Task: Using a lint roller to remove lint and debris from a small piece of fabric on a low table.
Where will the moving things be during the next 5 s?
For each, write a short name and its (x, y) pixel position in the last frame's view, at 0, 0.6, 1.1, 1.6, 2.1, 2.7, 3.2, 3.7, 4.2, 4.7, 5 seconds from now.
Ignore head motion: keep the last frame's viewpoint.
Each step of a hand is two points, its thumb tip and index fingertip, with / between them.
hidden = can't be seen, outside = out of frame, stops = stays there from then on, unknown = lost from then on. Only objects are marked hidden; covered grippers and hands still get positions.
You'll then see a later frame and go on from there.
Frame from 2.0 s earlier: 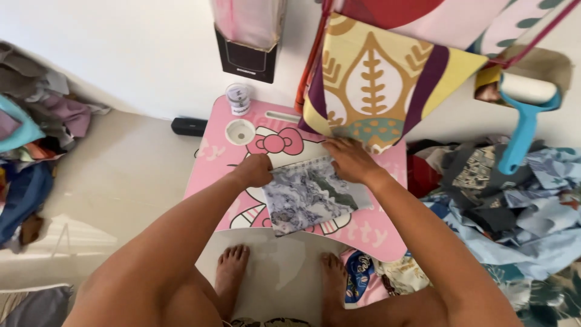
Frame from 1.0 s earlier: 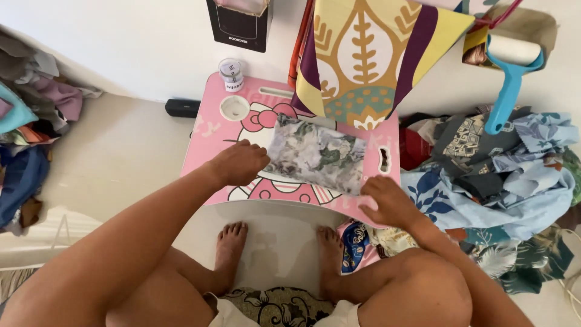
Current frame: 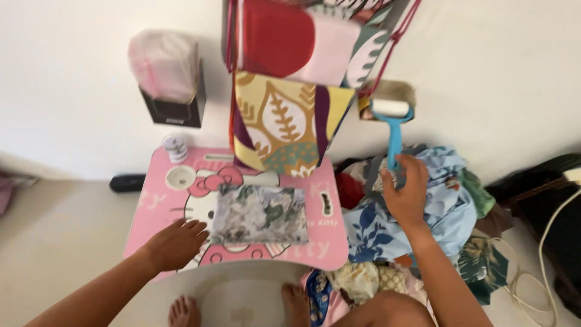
blue lint roller: (394, 125) (394, 122) (239, 218) (289, 221) (260, 216) (312, 216) (276, 195) (271, 206) (302, 220) (243, 219) (290, 221)
left hand: (196, 248)/(202, 234) (213, 232)/(218, 220) (216, 235)/(217, 211) (221, 232)/(210, 236) (220, 235)/(211, 220) (219, 234)/(220, 213) (218, 232)/(225, 202) (216, 236)/(221, 206) stops
right hand: (384, 171)/(398, 156) (394, 143)/(406, 132) (250, 224)/(243, 212) (300, 224)/(294, 216) (271, 223)/(265, 209) (322, 219)/(318, 211) (285, 198)/(283, 190) (281, 210)/(277, 201) (314, 223)/(309, 214) (255, 223)/(248, 213) (302, 225)/(295, 216)

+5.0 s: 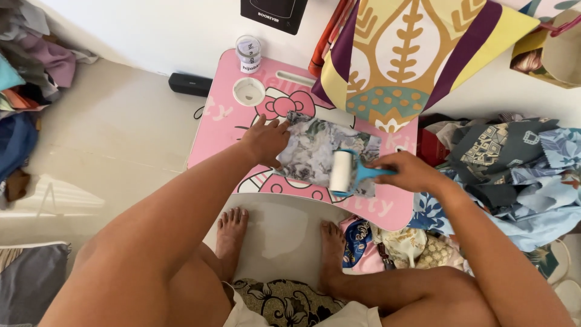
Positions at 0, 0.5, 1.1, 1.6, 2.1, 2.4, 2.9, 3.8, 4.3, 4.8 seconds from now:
grey floral folded fabric: (327, 153) (325, 155) (326, 160) (323, 158) (328, 147) (325, 152) (324, 160) (326, 149) (323, 153) (321, 164)
blue lint roller: (359, 173) (359, 144) (343, 140) (387, 149) (311, 153) (366, 172) (329, 131) (310, 158) (387, 181) (388, 185)
left hand: (276, 166)/(285, 133) (281, 166)/(291, 134) (286, 161)/(294, 130) (280, 161)/(292, 131) (274, 163)/(286, 132) (275, 164)/(285, 134) (281, 161)/(292, 131) (272, 167)/(283, 133) (272, 169)/(284, 134) (295, 213)/(303, 172)
right hand: (376, 182)/(369, 169) (374, 155)/(369, 143) (360, 151)/(355, 137) (404, 156)/(400, 146) (326, 162)/(319, 150) (382, 181)/(377, 169) (341, 139)/(339, 128) (327, 166)/(319, 153) (404, 191)/(401, 179) (398, 203)/(398, 185)

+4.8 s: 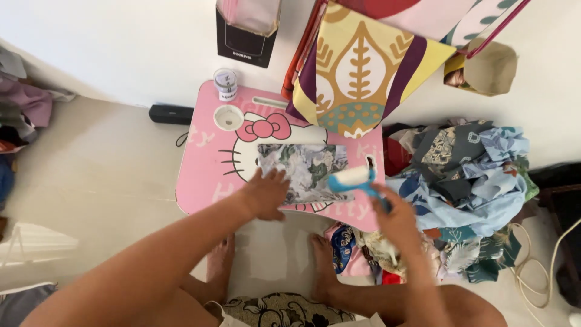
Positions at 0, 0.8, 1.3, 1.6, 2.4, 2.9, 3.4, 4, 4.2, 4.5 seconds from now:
blue lint roller: (361, 186) (336, 187) (307, 160) (311, 179) (285, 174) (306, 185) (364, 189) (318, 186) (353, 185) (325, 156)
left hand: (283, 220)/(286, 182) (260, 192)/(248, 166) (271, 158)/(261, 135) (263, 153)/(252, 128) (266, 150)/(256, 135) (272, 187)/(270, 186) (270, 194)/(269, 198) (272, 187)/(272, 193) (272, 186)/(272, 193) (273, 168)/(276, 171)
right hand: (371, 201)/(370, 185) (341, 200)/(342, 189) (310, 170)/(314, 161) (314, 190)/(317, 179) (284, 187)/(288, 175) (319, 192)/(314, 181) (379, 193)/(372, 185) (333, 191)/(326, 183) (367, 189)/(360, 181) (340, 164)/(335, 153)

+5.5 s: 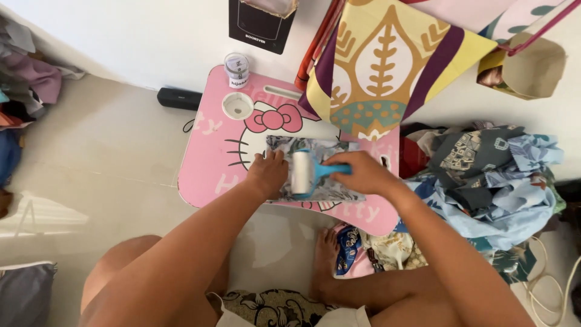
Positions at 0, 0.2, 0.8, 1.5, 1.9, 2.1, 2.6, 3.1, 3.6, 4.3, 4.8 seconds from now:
grey floral folded fabric: (314, 169) (313, 169) (311, 178) (307, 180) (309, 177) (314, 175) (315, 173) (317, 175) (317, 174) (310, 157) (306, 174)
blue lint roller: (318, 170) (333, 178) (461, 146) (520, 103) (525, 103) stops
left hand: (275, 189)/(277, 165) (273, 191)/(276, 164) (271, 198)/(273, 170) (265, 192)/(268, 171) (273, 191)/(271, 169) (275, 191)/(275, 168) (276, 154)/(275, 138) (276, 151)/(273, 137) (273, 148)/(271, 142) (258, 184)/(272, 173) (283, 245)/(292, 222)
right hand: (333, 179)/(326, 165) (347, 186)/(340, 175) (482, 165)/(485, 148) (517, 129)/(535, 111) (521, 127)/(539, 115) (519, 128)/(539, 115) (404, 156)/(403, 143) (353, 156)/(351, 140) (358, 160)/(359, 149) (380, 181)/(371, 179) (330, 219)/(336, 182)

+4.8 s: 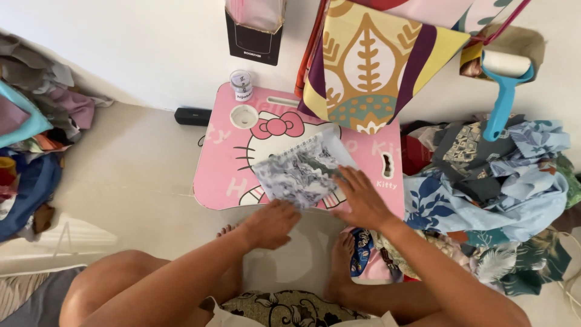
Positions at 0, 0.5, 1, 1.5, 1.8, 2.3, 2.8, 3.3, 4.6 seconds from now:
grey floral folded fabric: (304, 171) (306, 175) (313, 188) (318, 199) (323, 184) (324, 172) (322, 173) stops
left hand: (288, 240)/(295, 217) (274, 232)/(277, 185) (258, 216)/(298, 189) (284, 215)/(300, 195) (288, 198)/(297, 182) (303, 169)/(294, 169) (300, 169)/(289, 165) (300, 169)/(291, 166) (320, 169)/(310, 148)
right hand: (329, 211)/(332, 175) (309, 208)/(297, 186) (331, 210)/(311, 200) (337, 227)/(324, 208) (338, 212)/(335, 189) (346, 177)/(352, 171) (345, 177)/(355, 172) (348, 174)/(355, 168) (323, 171)/(333, 153)

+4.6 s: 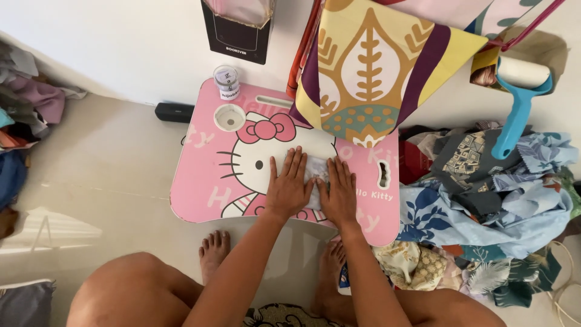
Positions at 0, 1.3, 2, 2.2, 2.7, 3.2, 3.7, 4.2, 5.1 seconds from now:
grey floral folded fabric: (315, 177) (301, 179) (322, 173) (320, 175) (328, 188) (325, 189) (326, 188) (311, 189) (306, 180)
blue lint roller: (522, 97) (522, 97) (522, 97) (522, 97) (522, 97) (522, 97) (522, 97) (522, 97) (419, 140)
left hand: (314, 179)/(305, 155) (319, 214)/(331, 186) (289, 139)/(309, 140) (282, 152)/(298, 150) (305, 184)/(293, 176) (305, 167)/(305, 157) (326, 176)/(328, 167) (338, 216)/(334, 186) (351, 241)/(342, 185)
right hand: (317, 180)/(329, 161) (384, 188)/(379, 172) (344, 180)/(342, 170) (345, 167)/(343, 165) (340, 176)/(343, 164) (352, 175)/(351, 169) (348, 177)/(349, 174) (434, 141)/(444, 130) (438, 169)/(439, 141)

